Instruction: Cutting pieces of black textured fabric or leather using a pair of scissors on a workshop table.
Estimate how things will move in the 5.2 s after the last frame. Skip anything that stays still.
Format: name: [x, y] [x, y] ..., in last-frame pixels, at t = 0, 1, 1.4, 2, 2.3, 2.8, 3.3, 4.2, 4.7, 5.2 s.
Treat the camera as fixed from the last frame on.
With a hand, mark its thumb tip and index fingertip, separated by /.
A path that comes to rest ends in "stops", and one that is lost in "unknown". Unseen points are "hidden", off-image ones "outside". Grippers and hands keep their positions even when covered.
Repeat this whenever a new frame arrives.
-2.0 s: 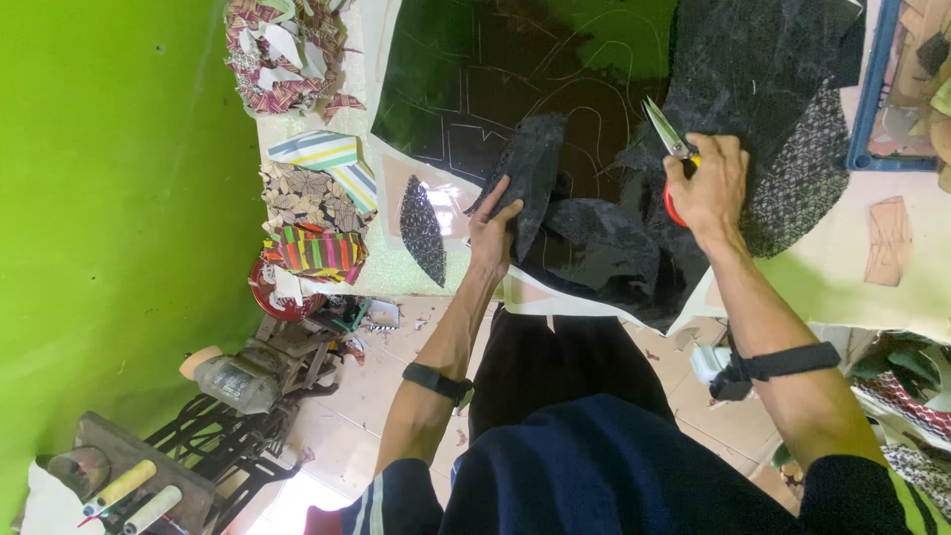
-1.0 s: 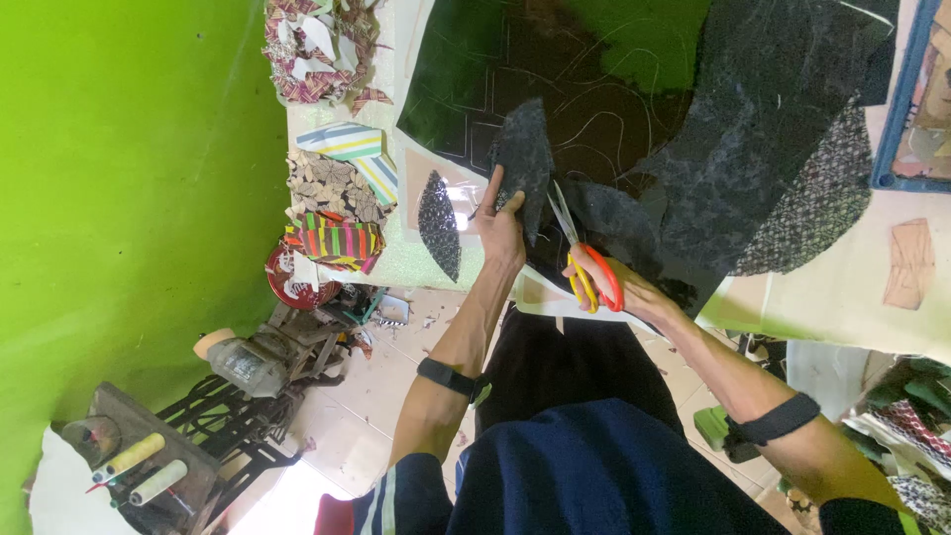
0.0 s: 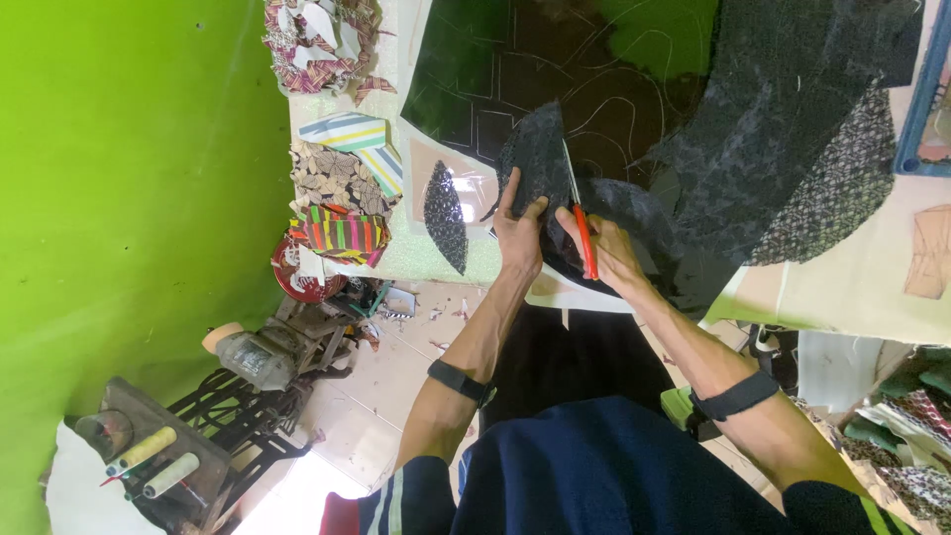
red and yellow handled scissors: [578, 211] [575, 201] [578, 194] [583, 191] [585, 186] [603, 176] [660, 141] [646, 153] [582, 234] [577, 239]
black leaf-shaped fabric piece: [535, 166] [534, 164] [538, 166] [542, 171] [544, 172] [552, 176] [557, 191] [548, 153] [522, 129] [501, 149]
left hand: [544, 201]/[520, 169] [540, 205]/[517, 167] [538, 209]/[518, 170] [545, 212]/[523, 170] [544, 218]/[525, 173] [544, 220]/[528, 173] [519, 212]/[537, 162] [560, 180]/[541, 144] [528, 150]/[508, 113] [541, 193]/[523, 153]
right hand: [561, 212]/[582, 247] [559, 204]/[577, 235] [565, 193]/[569, 227] [569, 187]/[579, 226] [572, 184]/[577, 218] [586, 175]/[592, 215] [601, 183]/[627, 162] [584, 189]/[616, 174] [569, 252]/[577, 249] [563, 247]/[577, 269]

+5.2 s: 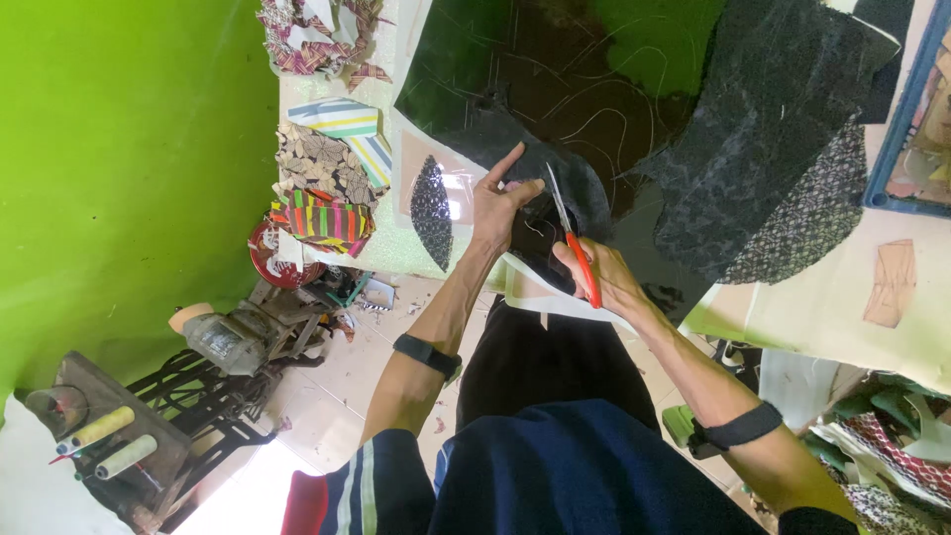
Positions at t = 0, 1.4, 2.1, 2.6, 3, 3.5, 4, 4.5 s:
black leaf-shaped fabric piece: [502, 143] [510, 159] [511, 164] [515, 173] [522, 176] [524, 182] [535, 183] [537, 182]
left hand: [538, 190]/[523, 149] [537, 210]/[525, 173] [540, 213]/[531, 181] [539, 208]/[530, 180] [545, 216]/[538, 183] [539, 214]/[531, 184] [551, 214]/[544, 178] [557, 215]/[551, 176]
right hand: [557, 244]/[568, 267] [549, 251]/[562, 280] [548, 254]/[570, 284] [551, 260]/[575, 288] [551, 248]/[574, 279] [552, 258]/[575, 288] [558, 243]/[578, 275] [562, 238]/[579, 265]

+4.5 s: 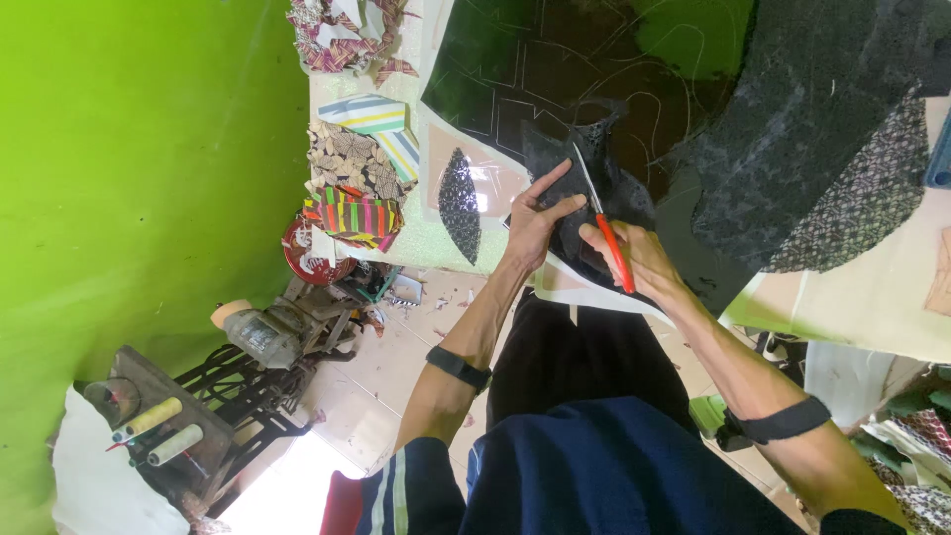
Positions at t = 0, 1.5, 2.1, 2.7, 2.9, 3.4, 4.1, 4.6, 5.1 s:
red and yellow handled scissors: [600, 217] [608, 215] [605, 211] [610, 207] [614, 206] [620, 208] [603, 211] [607, 201] [654, 190]
black leaf-shaped fabric piece: [557, 171] [562, 183] [567, 188] [576, 194] [579, 198] [584, 203] [557, 225] [535, 225] [482, 201]
left hand: [579, 204]/[572, 164] [578, 204]/[571, 152] [579, 204]/[575, 157] [587, 204]/[582, 153] [593, 211]/[589, 156] [597, 216]/[597, 155] [581, 238]/[584, 178] [557, 232]/[557, 176] [481, 200]/[466, 153]
right hand: [584, 228]/[602, 255] [591, 230]/[612, 256] [587, 227]/[612, 248] [594, 223]/[610, 243] [597, 220]/[610, 240] [605, 218]/[618, 244] [592, 218]/[600, 244] [585, 214]/[614, 237] [634, 230]/[676, 194]

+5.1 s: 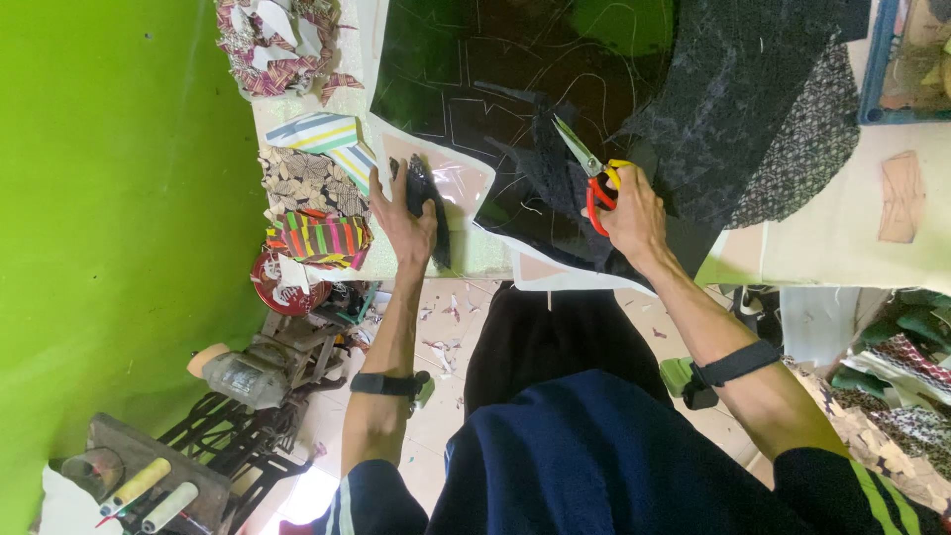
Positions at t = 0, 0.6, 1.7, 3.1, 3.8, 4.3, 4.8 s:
red and yellow handled scissors: [594, 171] [596, 196] [696, 126] [658, 123] [596, 222] [592, 246] [588, 240]
black leaf-shaped fabric piece: [426, 208] [436, 227] stops
black curved fabric piece: [553, 181] [553, 181] [627, 175] [629, 217] [501, 104] [500, 132] [507, 142]
left hand: [430, 207]/[406, 163] [567, 174]/[558, 119] [592, 166]/[558, 87] [568, 214]/[585, 202] [505, 105]/[479, 68] [530, 173]/[522, 145] [544, 188]/[535, 159]
right hand: [583, 212]/[616, 171] [590, 235]/[613, 203] [630, 190]/[658, 163] [634, 179]/[649, 162] [585, 253]/[597, 237] [582, 252]/[599, 277] [579, 245]/[585, 275]

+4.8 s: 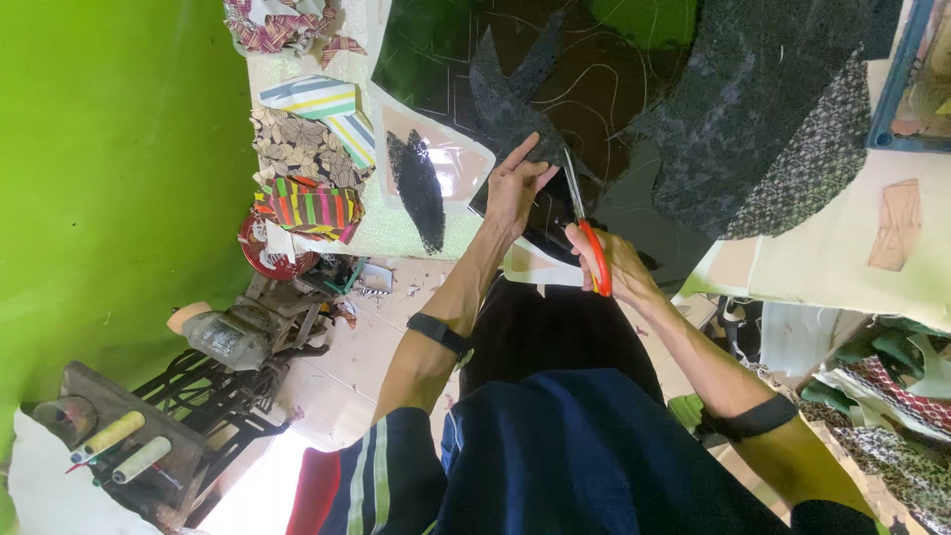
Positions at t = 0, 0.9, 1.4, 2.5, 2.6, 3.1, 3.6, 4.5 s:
red and yellow handled scissors: [582, 223] [579, 218] [584, 207] stops
black curved fabric piece: [511, 110] [515, 106] [528, 112] [543, 136] [546, 137] [557, 151] [554, 162] [558, 162]
left hand: [545, 167]/[540, 136] [545, 164]/[537, 134] [559, 173]/[549, 140] [564, 172]/[552, 131] [562, 172]/[552, 134] [569, 179]/[559, 137] [560, 174]/[556, 140] [567, 171]/[558, 134]
right hand: [572, 226]/[576, 259] [562, 225]/[587, 260] [567, 215]/[591, 253] [577, 214]/[582, 247] [576, 212]/[581, 246] [578, 209]/[595, 247] [576, 214]/[585, 248] [577, 213]/[582, 244]

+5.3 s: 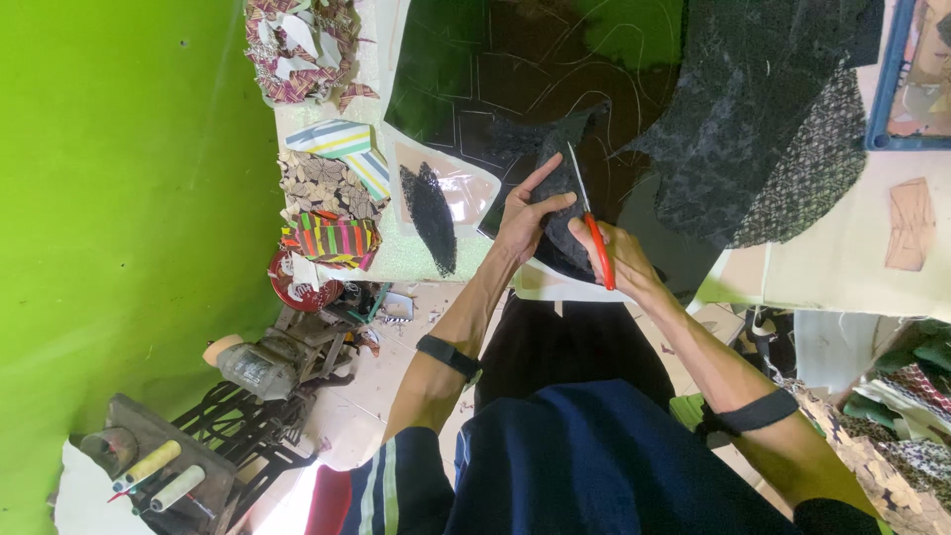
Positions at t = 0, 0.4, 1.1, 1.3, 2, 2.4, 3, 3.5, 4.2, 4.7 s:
red and yellow handled scissors: [588, 215] [589, 214] [594, 209] [589, 205] [573, 214] [625, 229] [664, 292] [626, 315] [612, 243] [646, 297]
black curved fabric piece: [562, 190] [561, 188] [566, 201] [559, 209] [436, 201] [432, 227] stops
black fabric offcuts: [523, 134] [523, 134] [523, 134] [523, 134] [523, 134] [572, 171] [626, 303] [622, 290] [660, 307] [624, 350]
left hand: [570, 201]/[563, 157] [572, 200]/[560, 146] [576, 217]/[569, 152] [573, 226]/[566, 159] [444, 202]/[422, 149] [549, 179]/[544, 132] [581, 326]/[599, 281] [581, 245]/[570, 209] [575, 249]/[579, 232] [579, 327]/[590, 318]
right hand: [575, 220]/[591, 254] [573, 223]/[597, 258] [576, 216]/[594, 248] [572, 213]/[593, 246] [568, 215]/[573, 248] [606, 233]/[611, 259] [643, 291]/[639, 317] [620, 319]/[610, 342] [602, 247]/[604, 283] [630, 299]/[626, 329]

